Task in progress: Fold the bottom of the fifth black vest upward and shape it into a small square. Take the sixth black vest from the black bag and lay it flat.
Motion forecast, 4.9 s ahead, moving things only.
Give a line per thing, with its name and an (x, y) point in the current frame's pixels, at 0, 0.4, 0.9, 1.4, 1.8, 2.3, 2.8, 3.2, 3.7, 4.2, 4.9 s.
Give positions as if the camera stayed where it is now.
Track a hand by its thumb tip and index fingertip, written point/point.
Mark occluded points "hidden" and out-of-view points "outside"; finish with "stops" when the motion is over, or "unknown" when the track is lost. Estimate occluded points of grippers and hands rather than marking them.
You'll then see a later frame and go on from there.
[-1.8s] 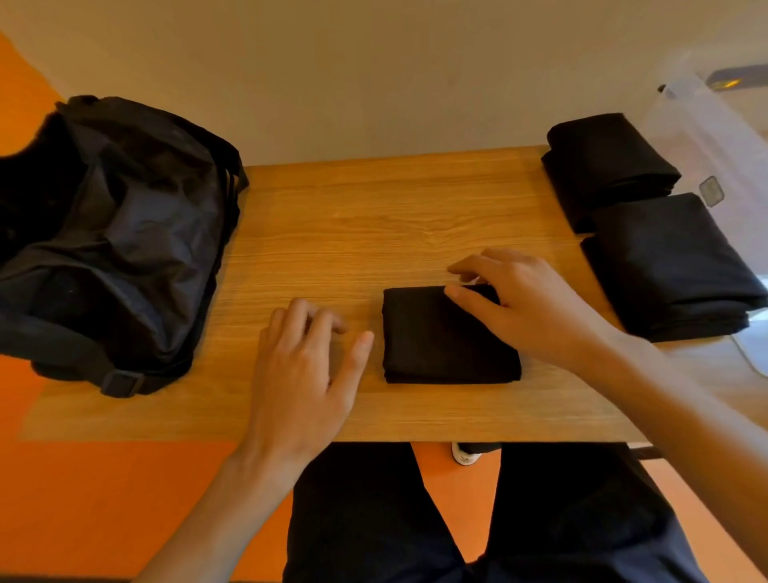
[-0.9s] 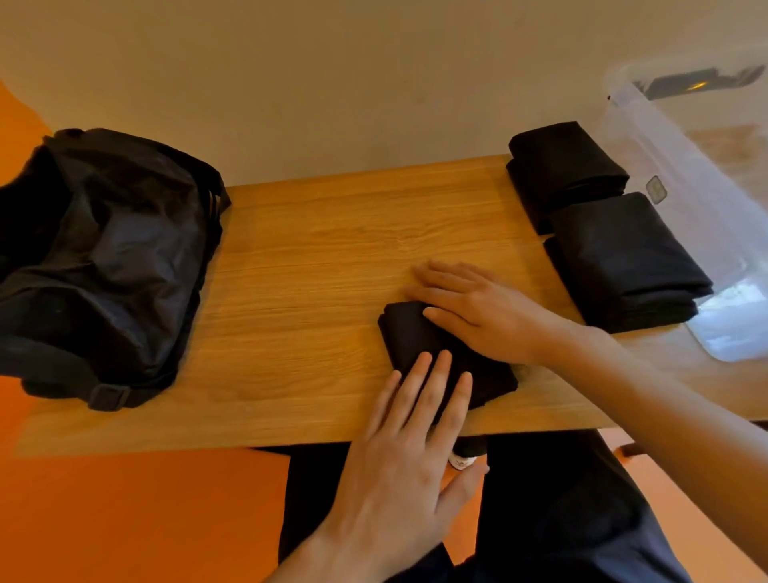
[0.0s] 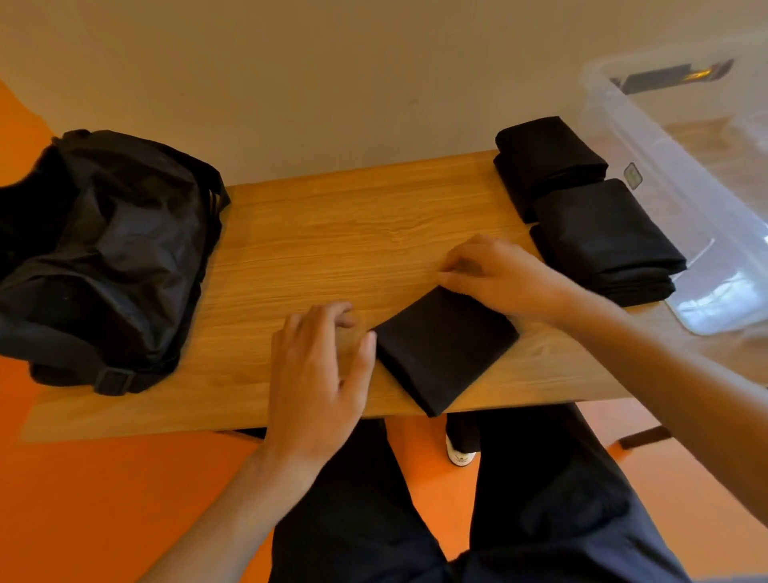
black vest: (445, 346) (454, 355) (485, 244) (527, 140) (556, 135) (551, 129) stops
left hand: (374, 335)/(364, 317) (427, 334)/(400, 325) (461, 232)/(457, 218) (514, 102)/(511, 105) (550, 102)/(542, 109) (521, 75)/(523, 75) (524, 109)/(534, 103) (532, 124)/(537, 112) (394, 120)/(384, 107) (69, 175)/(59, 148) (52, 286)/outside
right hand: (436, 283)/(437, 274) (449, 326)/(449, 294) (503, 204)/(502, 194) (566, 117)/(580, 124) (568, 148)/(600, 150) (562, 159)/(576, 106) (535, 162)/(583, 121) (523, 162)/(570, 121) (430, 144)/(469, 106) (171, 136)/(213, 111) (75, 255)/(63, 237)

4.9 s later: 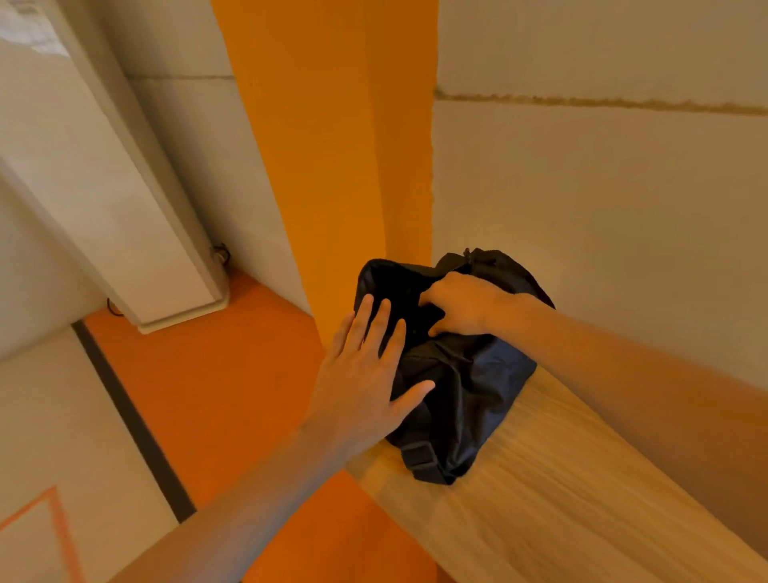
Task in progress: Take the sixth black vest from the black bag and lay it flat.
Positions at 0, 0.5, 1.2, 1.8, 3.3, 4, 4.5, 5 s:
black vest: hidden (420, 309) (569, 219) outside outside outside outside outside
left hand: (435, 376)/(404, 316) (448, 362)/(426, 319) (576, 147)/(572, 173) unknown
right hand: (430, 333)/(425, 310) (426, 298)/(425, 306) outside unknown

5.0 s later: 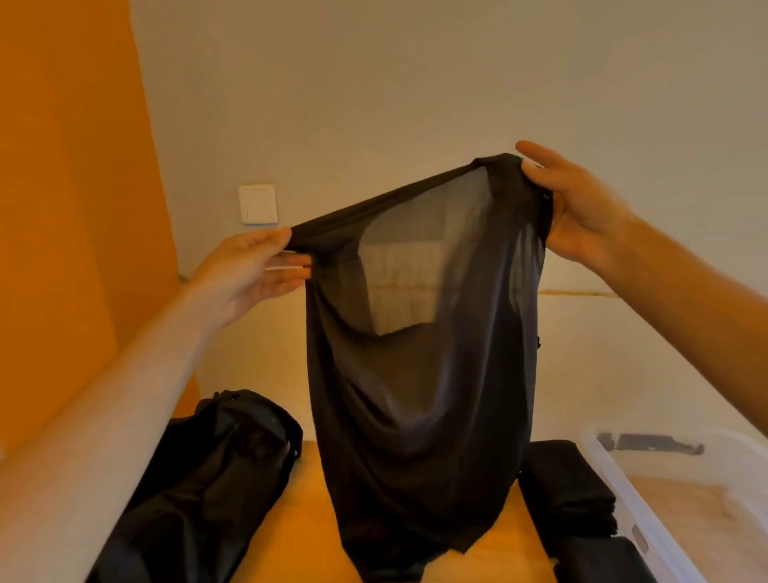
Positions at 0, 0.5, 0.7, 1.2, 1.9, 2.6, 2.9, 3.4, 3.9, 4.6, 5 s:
black vest: (422, 397) (412, 402) (411, 405) (390, 402) (390, 264) (434, 258) (386, 290) (390, 289) (412, 299) (391, 310) (401, 324)
left hand: (294, 235)/(301, 240) (294, 267)/(310, 265) (299, 290)/(313, 290) (271, 244)/(262, 220) (267, 42)/(262, 29) (268, 41)/(268, 38) (263, 63)/(264, 59) (260, 76)/(258, 50) (281, 82)/(284, 87) (303, 81)/(281, 86) (284, 92)/(279, 69)
right hand: (523, 166)/(516, 149) (506, 188)/(501, 182) (506, 192)/(497, 184) (495, 203)/(485, 186) (538, 28)/(534, 20) (552, 2)/(550, 7) (531, 37)/(529, 41) (530, 39)/(530, 43) (540, 51)/(535, 54) (520, 83)/(506, 85) (530, 79)/(527, 93)

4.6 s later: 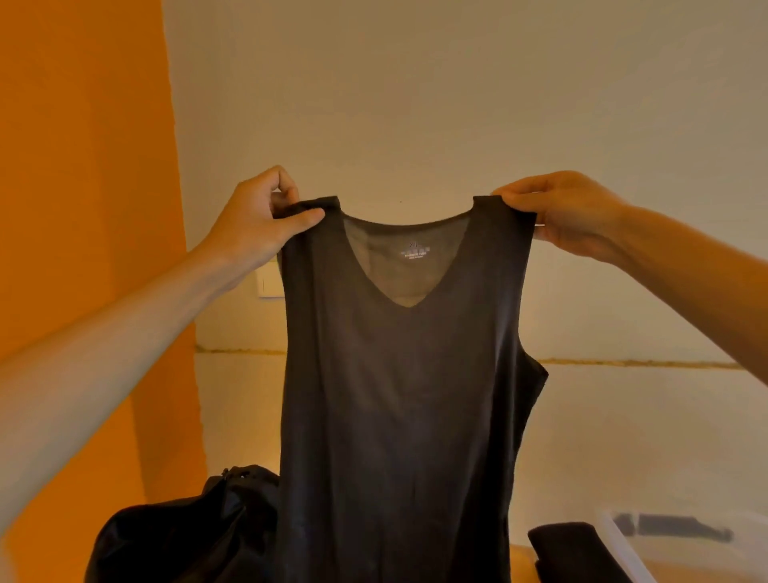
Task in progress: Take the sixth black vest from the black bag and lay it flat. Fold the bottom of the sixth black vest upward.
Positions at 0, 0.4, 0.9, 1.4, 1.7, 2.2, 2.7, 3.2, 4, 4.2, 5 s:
black vest: (398, 445) (407, 471) hidden hidden outside outside outside outside outside outside outside
left hand: (322, 205)/(303, 207) (307, 220)/(303, 201) (240, 194)/(226, 191) (185, 164)/(167, 167) (323, 363)/(317, 364) (360, 475)/(349, 480) (374, 485)/(363, 475) outside outside outside outside
right hand: (506, 198)/(494, 198) (513, 201)/(512, 208) (579, 169)/(574, 178) (595, 117)/(584, 134) (504, 344)/(506, 353) (456, 474)/(466, 480) (454, 469)/(465, 473) outside outside outside outside

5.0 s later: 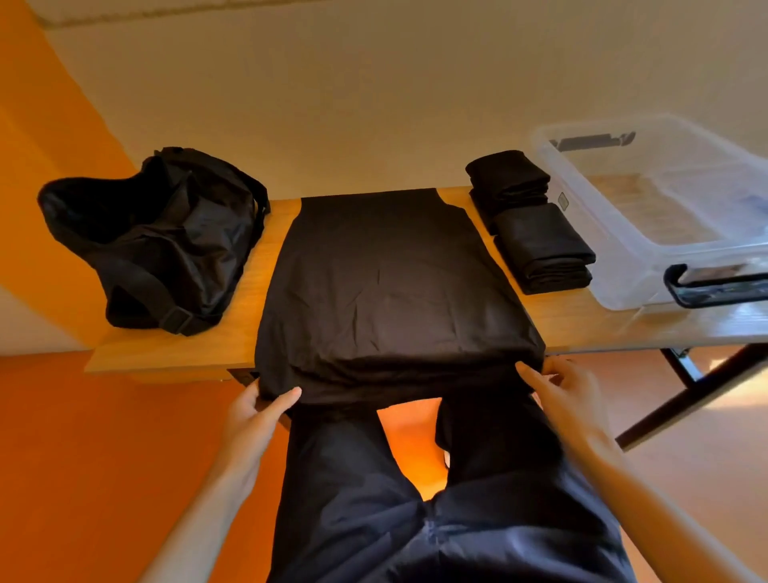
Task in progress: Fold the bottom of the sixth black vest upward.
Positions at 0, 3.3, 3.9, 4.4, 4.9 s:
left hand: (301, 390)/(293, 371) (231, 421)/(236, 416) (248, 255)/(252, 260) (269, 206)/(265, 207) (287, 208)/(279, 202)
right hand: (519, 365)/(544, 393) (597, 380)/(588, 379) (526, 231)/(532, 232) (490, 189)/(497, 194) (472, 181)/(479, 178)

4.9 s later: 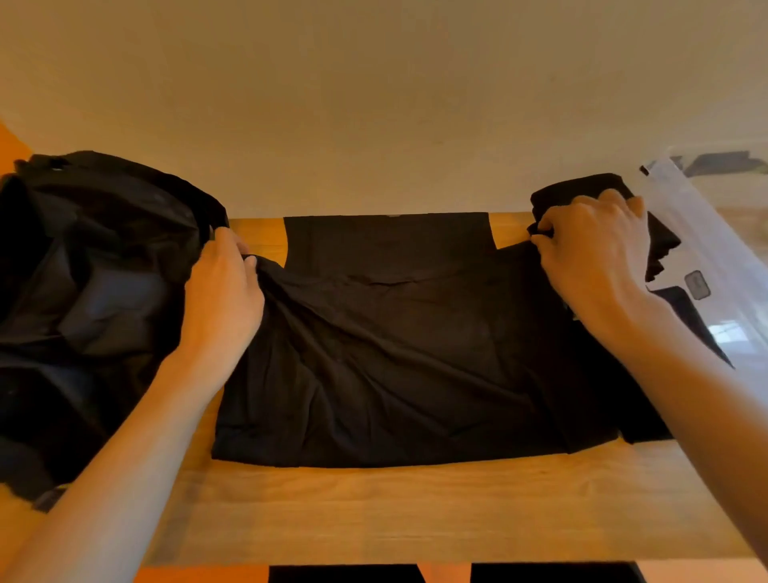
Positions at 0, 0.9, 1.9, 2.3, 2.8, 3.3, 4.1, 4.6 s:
black vest: (406, 351) (411, 392) (395, 397) (396, 400) (396, 400) (400, 404) (395, 379) (395, 389)
left hand: (255, 259)/(244, 248) (297, 492)/(273, 412) (260, 350)/(251, 342) (258, 349)/(243, 347) (249, 339)/(236, 332) (237, 352)/(198, 360) (226, 276)/(210, 298) (352, 351)/(310, 300)
right hand: (546, 229)/(555, 224) (496, 433)/(515, 358) (512, 306)/(521, 306) (521, 313)/(525, 308) (527, 317)/(551, 318) (549, 283)/(572, 303) (534, 250)/(555, 259) (433, 333)/(443, 290)

